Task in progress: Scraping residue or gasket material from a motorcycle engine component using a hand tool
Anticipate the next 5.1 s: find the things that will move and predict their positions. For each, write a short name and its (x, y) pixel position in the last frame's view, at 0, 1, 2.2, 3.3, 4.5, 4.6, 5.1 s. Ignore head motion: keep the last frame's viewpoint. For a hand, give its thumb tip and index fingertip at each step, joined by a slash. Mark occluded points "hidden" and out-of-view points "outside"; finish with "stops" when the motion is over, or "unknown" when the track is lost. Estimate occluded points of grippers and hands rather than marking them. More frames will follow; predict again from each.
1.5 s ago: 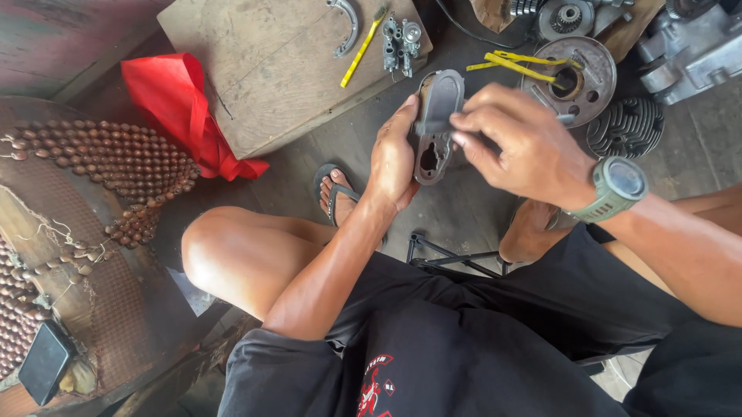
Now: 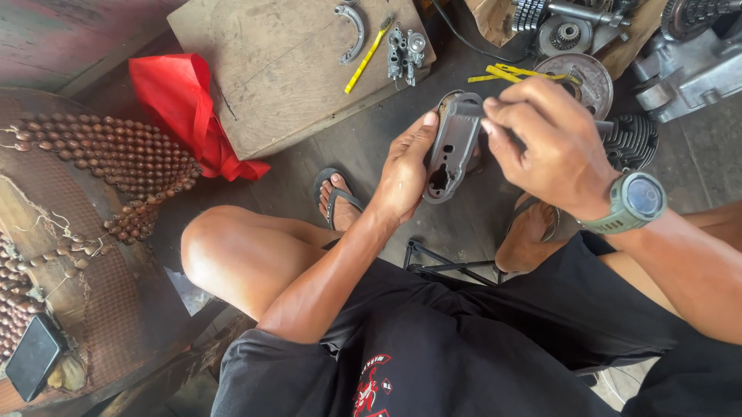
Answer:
dark gray wire brush: (487, 112) (470, 150) (474, 153) (485, 147) (482, 164) (490, 145) (483, 161)
right hand: (489, 117)/(496, 116) (463, 155)/(467, 155) (473, 160)/(479, 152) (482, 151)/(494, 144) (482, 165)/(487, 158) (486, 153)/(496, 146) (480, 164)/(491, 156)

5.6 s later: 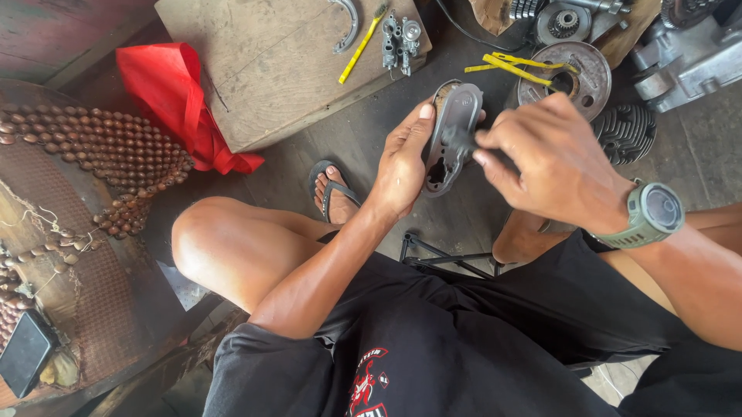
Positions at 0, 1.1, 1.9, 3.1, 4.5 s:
dark gray wire brush: (480, 147) (489, 139) (500, 135) (495, 145) (501, 138)
left hand: (430, 107)/(467, 104) (431, 107)/(466, 101) (432, 112)/(460, 100) (422, 121)/(435, 76) (436, 129)/(451, 92)
right hand: (478, 154)/(488, 147) (484, 146)/(493, 138) (491, 137)/(507, 131) (479, 152)/(494, 145) (483, 141)/(498, 133)

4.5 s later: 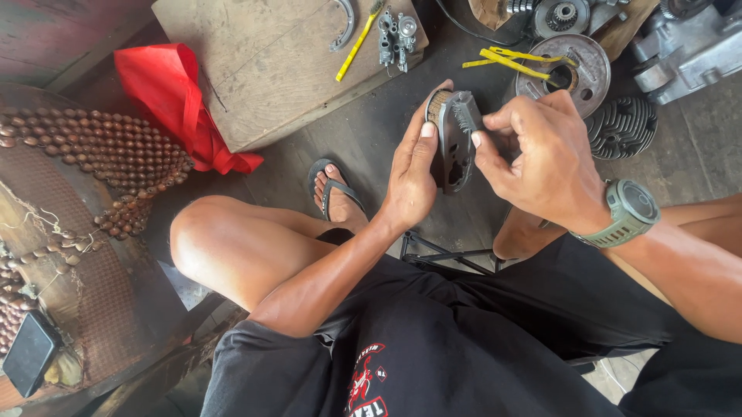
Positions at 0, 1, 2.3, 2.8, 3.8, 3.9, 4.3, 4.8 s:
gray oval air filter: (451, 139) (440, 118) (427, 106) (418, 102) (434, 99) (432, 99) (435, 100) (439, 100)
dark gray wire brush: (496, 133) (480, 118) (493, 91) (460, 97) (491, 93) (473, 95) (487, 96) (501, 82)
left hand: (431, 124)/(446, 88) (415, 91)/(436, 54) (402, 89)/(419, 53) (391, 91)/(404, 57) (410, 84)/(431, 49) (409, 83)/(428, 48) (410, 83)/(432, 49) (413, 83)/(435, 49)
right hand: (479, 137)/(494, 128) (464, 121)/(481, 119) (475, 78)/(486, 79) (452, 89)/(461, 90) (475, 87)/(485, 86) (471, 91)/(481, 94) (473, 88)/(485, 90) (487, 68)/(497, 75)

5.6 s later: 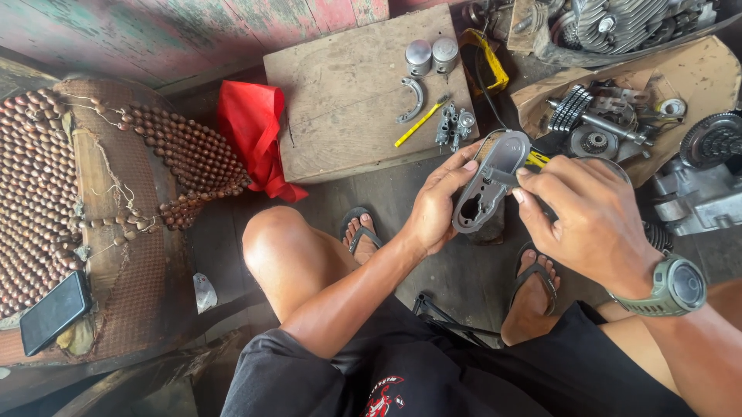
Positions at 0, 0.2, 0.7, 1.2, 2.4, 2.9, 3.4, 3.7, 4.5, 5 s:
dark gray wire brush: (527, 189) (553, 181) (531, 192) (539, 189) (553, 189) (535, 199) (518, 204) (504, 212) (501, 209) (487, 225)
left hand: (474, 163)/(495, 144) (479, 166)/(501, 146) (475, 163)/(497, 146) (477, 168)/(499, 148) (481, 170)/(503, 152) (477, 168)/(499, 151) (473, 163)/(494, 147) (471, 163)/(490, 147) (466, 157)/(487, 139) (460, 149)/(485, 134)
right hand: (524, 184)/(530, 185) (546, 167)/(550, 169) (522, 187)/(531, 189) (527, 182)/(538, 187) (540, 175)/(548, 174) (522, 192)/(531, 192) (508, 199)/(516, 200) (503, 209)/(506, 211) (497, 206)/(504, 206) (489, 223)/(493, 224)

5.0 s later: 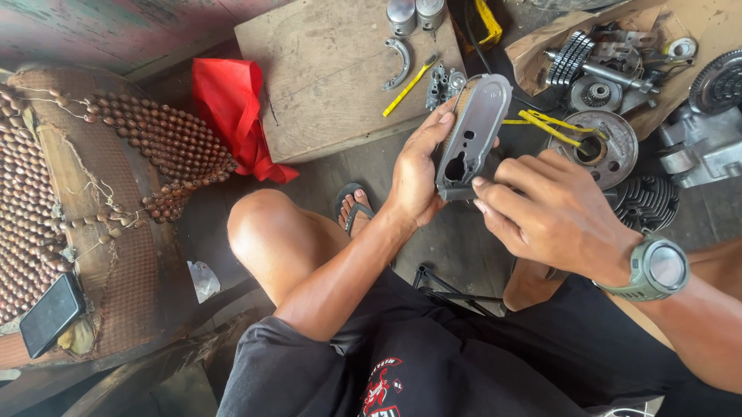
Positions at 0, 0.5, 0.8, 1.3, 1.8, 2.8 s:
gray oval air filter: (473, 136) (465, 129) (462, 127) (462, 125) (466, 128) (456, 125)
dark gray wire brush: (480, 196) (507, 169) (503, 169) (489, 188) (521, 149) (554, 134)
left hand: (448, 114)/(475, 95) (440, 109)/(466, 85) (437, 108)/(465, 84) (447, 110)/(466, 95) (450, 109)/(475, 108) (437, 106)/(459, 90)
right hand: (482, 193)/(486, 194) (502, 158)/(525, 178) (500, 161)/(518, 176) (485, 185)/(497, 192) (522, 146)/(524, 147) (560, 126)/(529, 102)

